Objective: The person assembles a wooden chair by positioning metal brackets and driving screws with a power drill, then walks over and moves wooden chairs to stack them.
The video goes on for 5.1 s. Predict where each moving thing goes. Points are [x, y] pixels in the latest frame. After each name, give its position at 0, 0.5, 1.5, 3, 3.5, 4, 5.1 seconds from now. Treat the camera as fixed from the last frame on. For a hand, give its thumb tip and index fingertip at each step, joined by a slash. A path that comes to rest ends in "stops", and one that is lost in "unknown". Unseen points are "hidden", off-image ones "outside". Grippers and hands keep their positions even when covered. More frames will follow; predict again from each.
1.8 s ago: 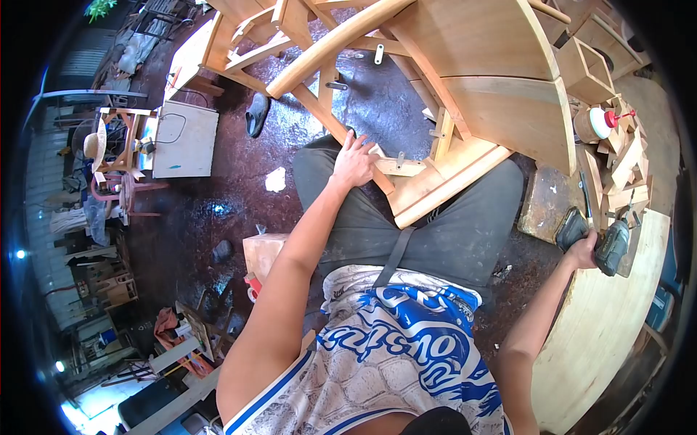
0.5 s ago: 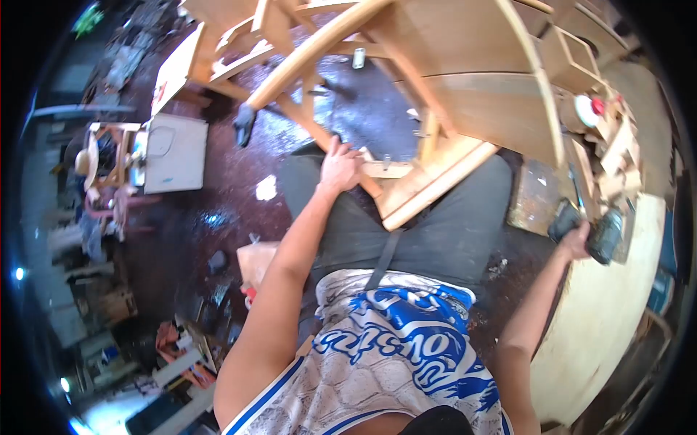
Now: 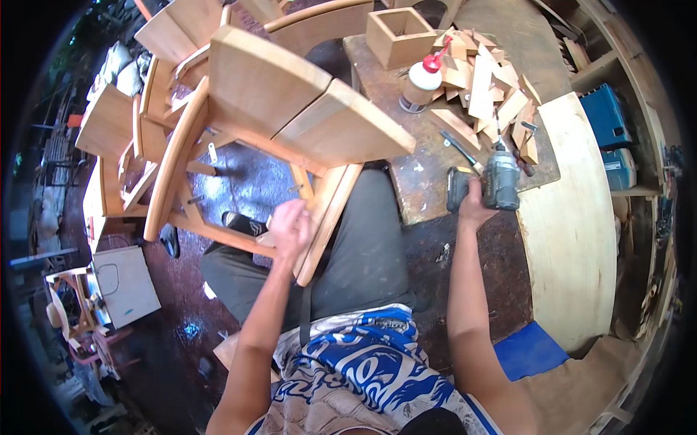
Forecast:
cordless power drill: [486, 185] [486, 185] [485, 197] [481, 187] [487, 182] [455, 230] [309, 277]
dark screw: hidden hidden hidden hidden [355, 31] hidden [256, 291]
left hand: [304, 212]/[305, 203] [413, 32]/[418, 28] [406, 67]/[405, 68] [398, 66]/[391, 63] [341, 41]/[338, 40] [243, 312]/[248, 290] [251, 296]/[256, 290]
right hand: [475, 177]/[490, 173] [472, 180]/[488, 176] [472, 193]/[485, 183] [466, 184]/[485, 180] [474, 178]/[492, 174] [437, 232]/[445, 219] [314, 298]/[305, 280]

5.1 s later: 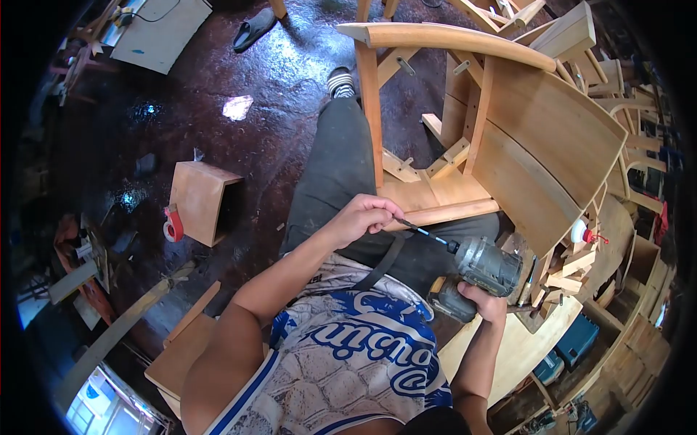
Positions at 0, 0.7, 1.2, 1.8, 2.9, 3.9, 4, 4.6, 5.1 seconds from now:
cordless power drill: [477, 276] [490, 265] [487, 214] [466, 162] [464, 159] [466, 164] stops
dark screw: [403, 222] [419, 221] [417, 165] hidden hidden hidden hidden hidden hidden
left hand: [389, 218]/[401, 220] [395, 210]/[421, 218] [422, 168]/[425, 169] [407, 161]/[404, 153] [407, 163]/[401, 155] [468, 118]/[450, 132] [469, 120]/[449, 133] stops
right hand: [461, 291]/[467, 272] [478, 280]/[479, 260] [478, 221]/[477, 215] [457, 164]/[461, 165] [456, 161]/[459, 164] [454, 159]/[448, 159] [454, 159]/[447, 159] [455, 164]/[449, 163] [455, 165]/[449, 164]

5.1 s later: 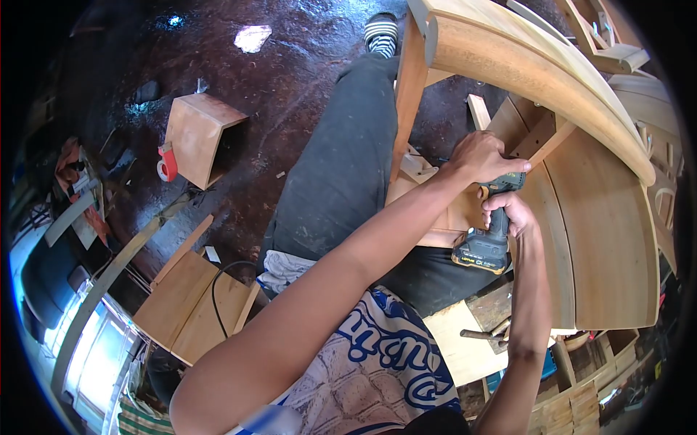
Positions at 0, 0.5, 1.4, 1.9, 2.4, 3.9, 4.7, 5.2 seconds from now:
cordless power drill: [498, 213] [495, 213] [489, 211] [488, 211] [487, 208] [487, 206] [525, 224] [514, 275]
left hand: [525, 169]/[494, 162] [522, 169]/[491, 162] [515, 166]/[485, 162] [512, 164]/[482, 158] [508, 162]/[480, 156] [507, 159]/[481, 154] [471, 164]/[482, 152] [456, 204]/[466, 199]
right hand: [487, 205]/[480, 196] [484, 203]/[480, 198] [478, 201]/[473, 196] [476, 201]/[472, 197] [473, 199]/[471, 199] [473, 199]/[467, 192] [517, 229]/[508, 211] [502, 283]/[501, 263]

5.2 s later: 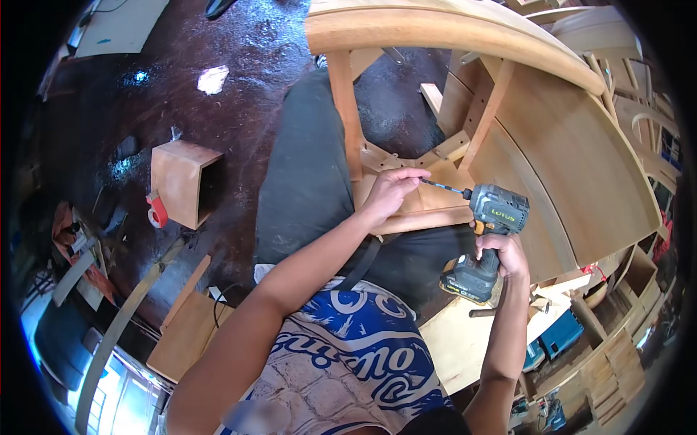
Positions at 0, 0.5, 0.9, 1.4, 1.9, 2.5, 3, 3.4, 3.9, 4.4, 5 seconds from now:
cordless power drill: [492, 232] [492, 230] [494, 188] [477, 171] [477, 172] [474, 171] [473, 167] [472, 164] [470, 161] stops
left hand: [416, 180]/[425, 174] [416, 184]/[427, 179] [410, 153]/[436, 146] [404, 156]/[424, 152] [404, 156]/[422, 153] [403, 155]/[421, 150] [402, 155]/[420, 150] [408, 156]/[422, 153] [408, 156]/[420, 153] [475, 106]/[472, 109] [470, 104]/[466, 110]
right hand: [481, 242]/[476, 224] [482, 238]/[481, 223] [481, 189]/[486, 193] [465, 173]/[469, 175] [464, 173]/[469, 175] [462, 170]/[466, 173] [460, 168]/[463, 169] [459, 166]/[462, 167] [460, 166]/[462, 166] [460, 161]/[458, 160] [462, 159]/[460, 159]

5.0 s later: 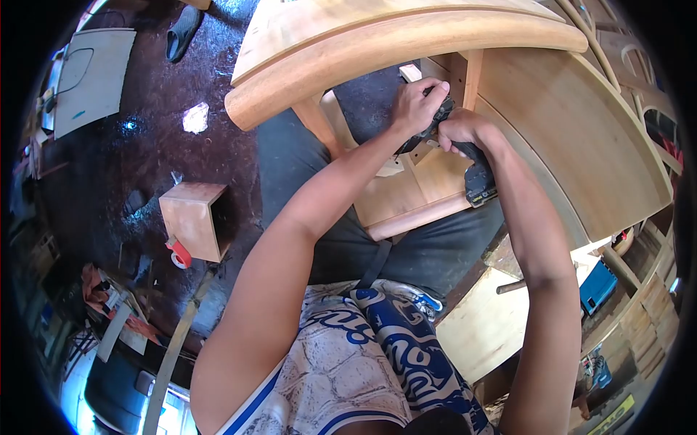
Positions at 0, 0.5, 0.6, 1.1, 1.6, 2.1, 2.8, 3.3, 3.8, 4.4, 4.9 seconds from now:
cordless power drill: [456, 139] [456, 141] [456, 141] [450, 141] [446, 143] [446, 145] [464, 151] [507, 296] [502, 315] [495, 314] [483, 310]
small flat metal bracket: hidden hidden hidden hidden hidden hidden [381, 154] [381, 154] [382, 148] [384, 140] [368, 148]
left hand: [443, 85]/[442, 91] [447, 88]/[444, 89] [446, 88]/[444, 91] [438, 91]/[437, 91] [432, 95]/[431, 98] [433, 96]/[433, 100] [402, 110]/[400, 106] [380, 170]/[369, 152] [389, 142]/[375, 137] [411, 146]/[400, 155] [377, 161]/[385, 164]
right hand: [449, 145]/[448, 145] [447, 146]/[449, 146] [447, 146]/[449, 147] [444, 148]/[443, 149] [441, 150]/[441, 151] [441, 151]/[440, 152] [457, 158]/[459, 162] [493, 301]/[507, 281] [490, 320]/[504, 304] [483, 319]/[498, 302] [471, 315]/[486, 298]

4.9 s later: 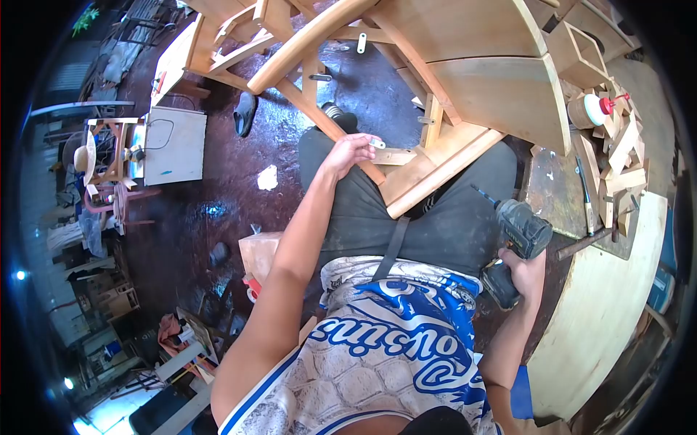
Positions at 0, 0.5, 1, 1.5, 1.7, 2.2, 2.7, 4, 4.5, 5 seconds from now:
cordless power drill: [517, 244] [496, 226] [484, 221] [477, 219] [473, 221] [468, 221] [468, 212] [577, 254] [595, 234] [593, 234]
small flat metal bracket: [377, 144] [356, 149] [349, 151] [355, 151] [357, 151] [357, 150] [355, 148] [357, 151] [349, 151] [339, 164]
left hand: [369, 136]/[379, 140] [343, 148]/[353, 148] [344, 148]/[348, 148] [350, 148]/[353, 148] [351, 148]/[355, 150] [352, 146]/[357, 149] [350, 146]/[356, 148] [356, 151]/[357, 150] [357, 152]/[357, 155] [338, 159]/[338, 166]
right hand: [505, 254]/[514, 228] [487, 241]/[491, 218] [477, 232]/[484, 217] [471, 232]/[481, 220] [470, 234]/[481, 224] [468, 233]/[480, 223] [468, 228]/[478, 211] [567, 243]/[575, 240] [594, 221]/[598, 225] [553, 240]/[563, 242]

